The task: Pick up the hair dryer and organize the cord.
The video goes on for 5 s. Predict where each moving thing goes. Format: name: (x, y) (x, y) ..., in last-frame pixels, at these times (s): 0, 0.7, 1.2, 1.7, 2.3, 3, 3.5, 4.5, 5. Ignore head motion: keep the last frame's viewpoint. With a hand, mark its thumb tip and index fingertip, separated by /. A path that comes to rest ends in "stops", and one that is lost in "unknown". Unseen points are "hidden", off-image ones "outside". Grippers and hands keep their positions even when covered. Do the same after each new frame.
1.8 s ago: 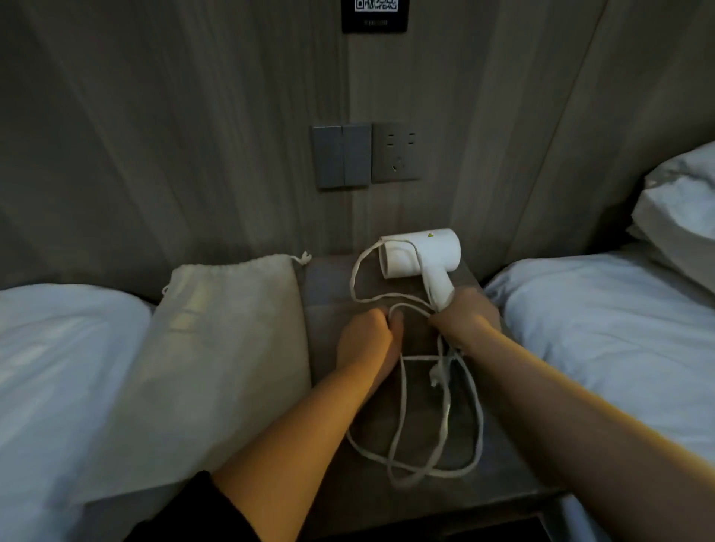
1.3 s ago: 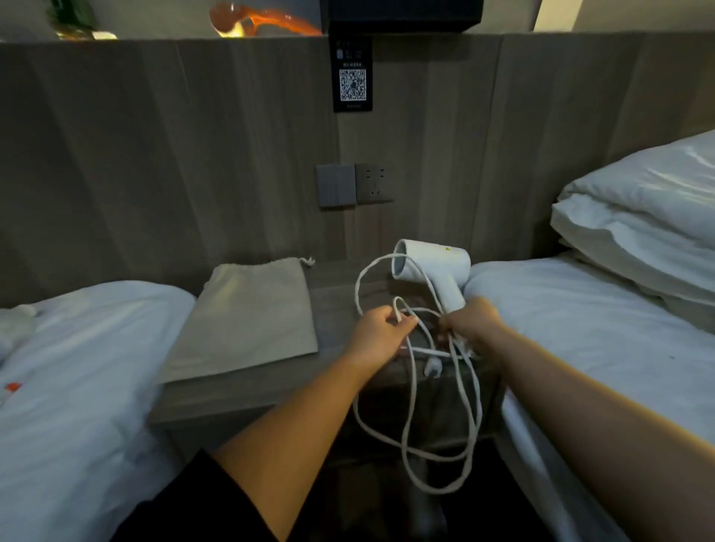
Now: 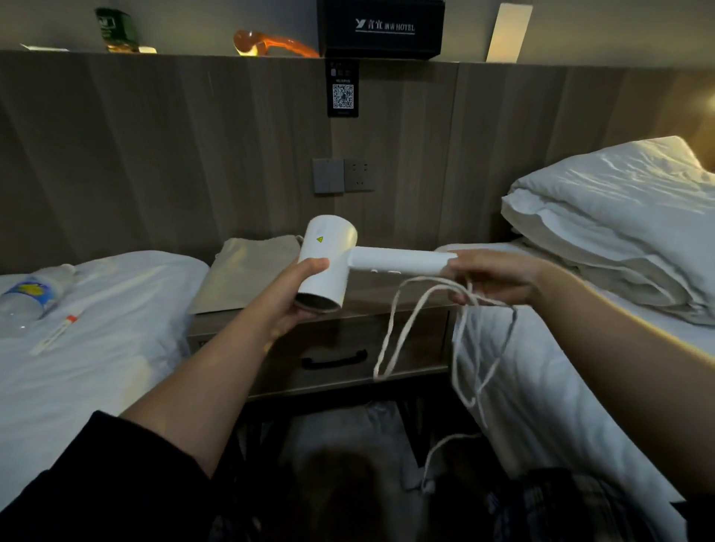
white hair dryer with cord: (344, 262) (321, 268) (303, 250) (346, 291) (349, 327) (345, 336) (348, 326) (372, 337) (384, 366)
left hand: (332, 262)/(325, 265) (315, 269)/(305, 278) (296, 252)/(297, 262) (335, 295)/(326, 279) (348, 333)/(333, 311) (340, 334)/(333, 317) (350, 321)/(336, 311) (352, 325)/(331, 308) (367, 391)/(372, 340)
right hand: (449, 273)/(424, 270) (464, 249)/(456, 257) (468, 312)/(473, 318) (416, 278)/(415, 311) (374, 326)/(409, 344) (371, 335)/(400, 355) (379, 317)/(395, 348) (385, 312)/(407, 337) (378, 339)/(406, 345)

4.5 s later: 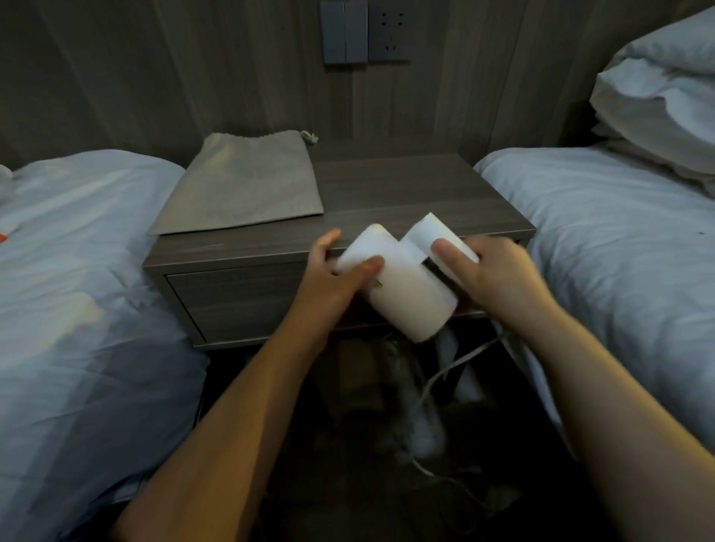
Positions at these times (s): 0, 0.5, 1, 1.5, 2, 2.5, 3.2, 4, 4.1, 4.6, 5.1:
white hair dryer with cord: (407, 274) (426, 316) (402, 275) (393, 173) (360, 170) (410, 209) (444, 331) (456, 322) (453, 324) (449, 317) (439, 273)
left hand: (380, 257)/(348, 231) (401, 353)/(409, 280) (385, 322)/(387, 273) (386, 198)/(378, 198) (368, 201)/(329, 185) (402, 260)/(370, 200) (405, 367)/(419, 305) (433, 371)/(444, 241) (429, 377)/(448, 248) (431, 361)/(440, 249) (437, 311)/(403, 209)
right hand: (434, 238)/(465, 277) (424, 281)/(466, 290) (485, 226)/(480, 199) (422, 223)/(419, 238) (412, 283)/(366, 255) (439, 268)/(410, 273) (465, 253)/(495, 257) (480, 254)/(479, 282) (479, 256)/(477, 285) (503, 272)/(486, 282) (459, 284)/(451, 283)

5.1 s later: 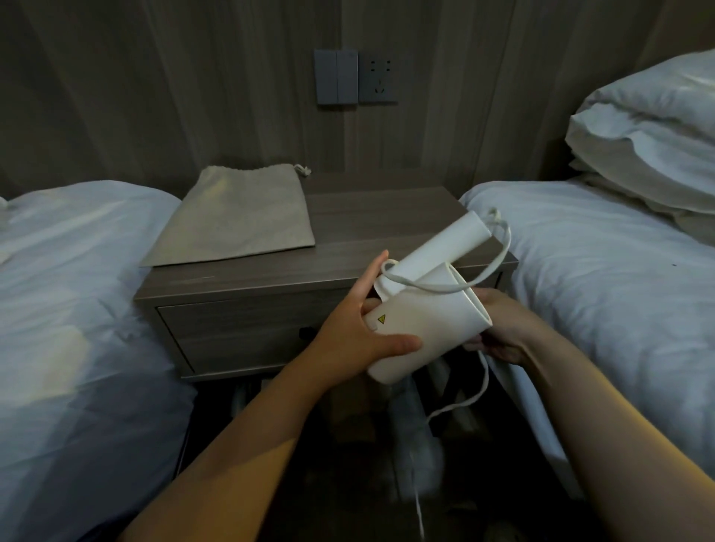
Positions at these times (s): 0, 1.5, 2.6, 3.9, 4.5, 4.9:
white hair dryer with cord: (427, 306) (375, 259) (439, 360) (406, 290) (371, 262) (376, 266)
left hand: (425, 345)/(391, 246) (369, 311)/(361, 216) (421, 404)/(455, 314) (406, 319)/(370, 247) (382, 295)/(328, 215) (385, 317)/(350, 217)
right hand: (447, 315)/(439, 315) (441, 293)/(414, 288) (437, 299)/(428, 289) (429, 314)/(435, 336) (402, 307)/(426, 331) (409, 329)/(425, 345)

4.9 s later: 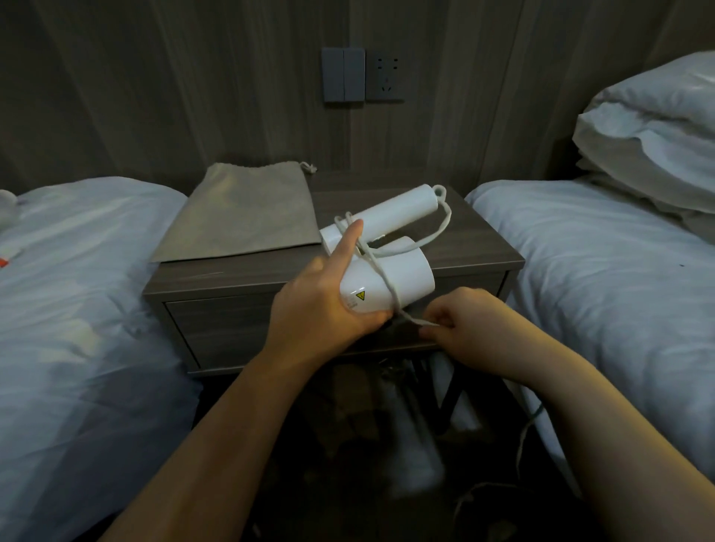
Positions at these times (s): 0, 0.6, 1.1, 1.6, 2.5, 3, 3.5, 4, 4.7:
white hair dryer with cord: (383, 263) (404, 313) (428, 350) (440, 358) (430, 368) (421, 361) (421, 343) (398, 277) (395, 265)
left hand: (392, 313)/(358, 214) (398, 355)/(407, 261) (412, 385)/(440, 296) (421, 397)/(458, 307) (409, 399)/(443, 322) (396, 402)/(423, 312) (406, 392)/(419, 296) (387, 292)/(371, 248) (400, 293)/(359, 212)
right hand: (415, 326)/(431, 342) (423, 322)/(463, 308) (450, 306)/(461, 296) (450, 306)/(426, 287) (437, 314)/(429, 306) (480, 308)/(480, 315) (474, 302)/(473, 301) (436, 300)/(436, 329) (425, 295)/(441, 325)

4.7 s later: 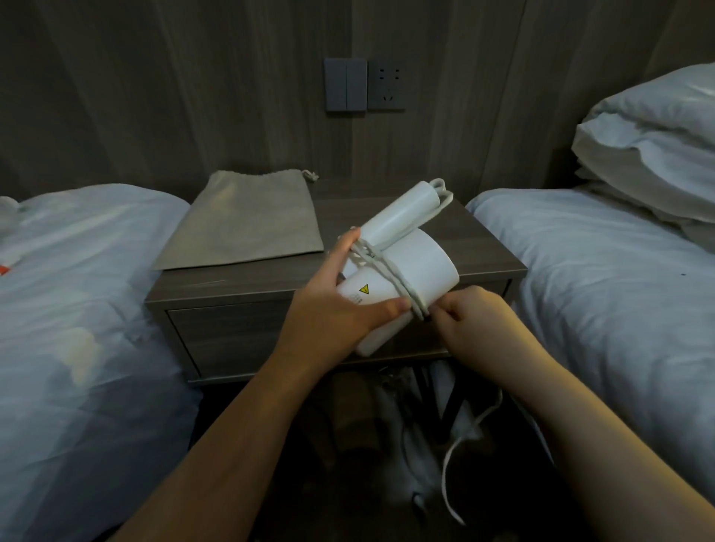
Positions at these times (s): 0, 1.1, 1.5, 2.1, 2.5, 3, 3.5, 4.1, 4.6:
white hair dryer with cord: (399, 274) (411, 320) (443, 350) (438, 370) (425, 363) (398, 337) (413, 325) (390, 283) (387, 281)
left hand: (404, 302)/(363, 221) (390, 369)/(412, 283) (426, 396)/(455, 307) (414, 422)/(457, 323) (400, 397)/(439, 321) (383, 384)/(399, 291) (397, 383)/(405, 278) (392, 305)/(370, 248) (399, 313)/(357, 237)
right hand: (429, 304)/(445, 334) (453, 318)/(455, 314) (452, 301)/(473, 290) (450, 309)/(442, 309) (444, 308)/(476, 318) (469, 323)/(463, 321) (491, 296)/(494, 296) (433, 279)/(452, 324) (417, 302)/(433, 339)

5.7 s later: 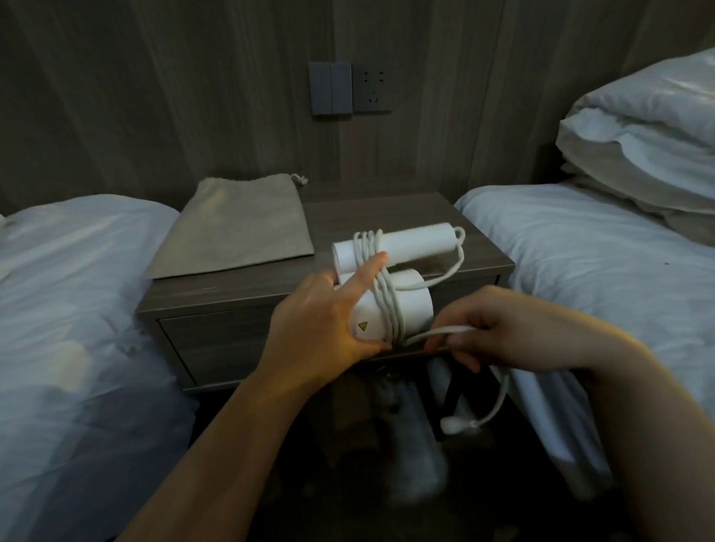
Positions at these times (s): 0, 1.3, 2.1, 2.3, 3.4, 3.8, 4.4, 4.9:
white hair dryer with cord: (387, 291) (433, 372) (417, 315) (409, 319) (379, 332) (417, 314) (400, 301) (393, 290)
left hand: (392, 345)/(380, 246) (419, 418)/(439, 320) (416, 347)/(392, 267) (430, 364)/(395, 269) (345, 281)/(353, 285) (415, 355)/(383, 259) (423, 359)/(378, 256) (414, 338)/(367, 249)
right hand: (437, 341)/(432, 359) (466, 294)/(464, 295) (456, 268)/(413, 292) (419, 296)/(404, 310) (380, 325)/(379, 285) (424, 289)/(420, 278) (404, 301)/(399, 271) (404, 296)/(417, 267)

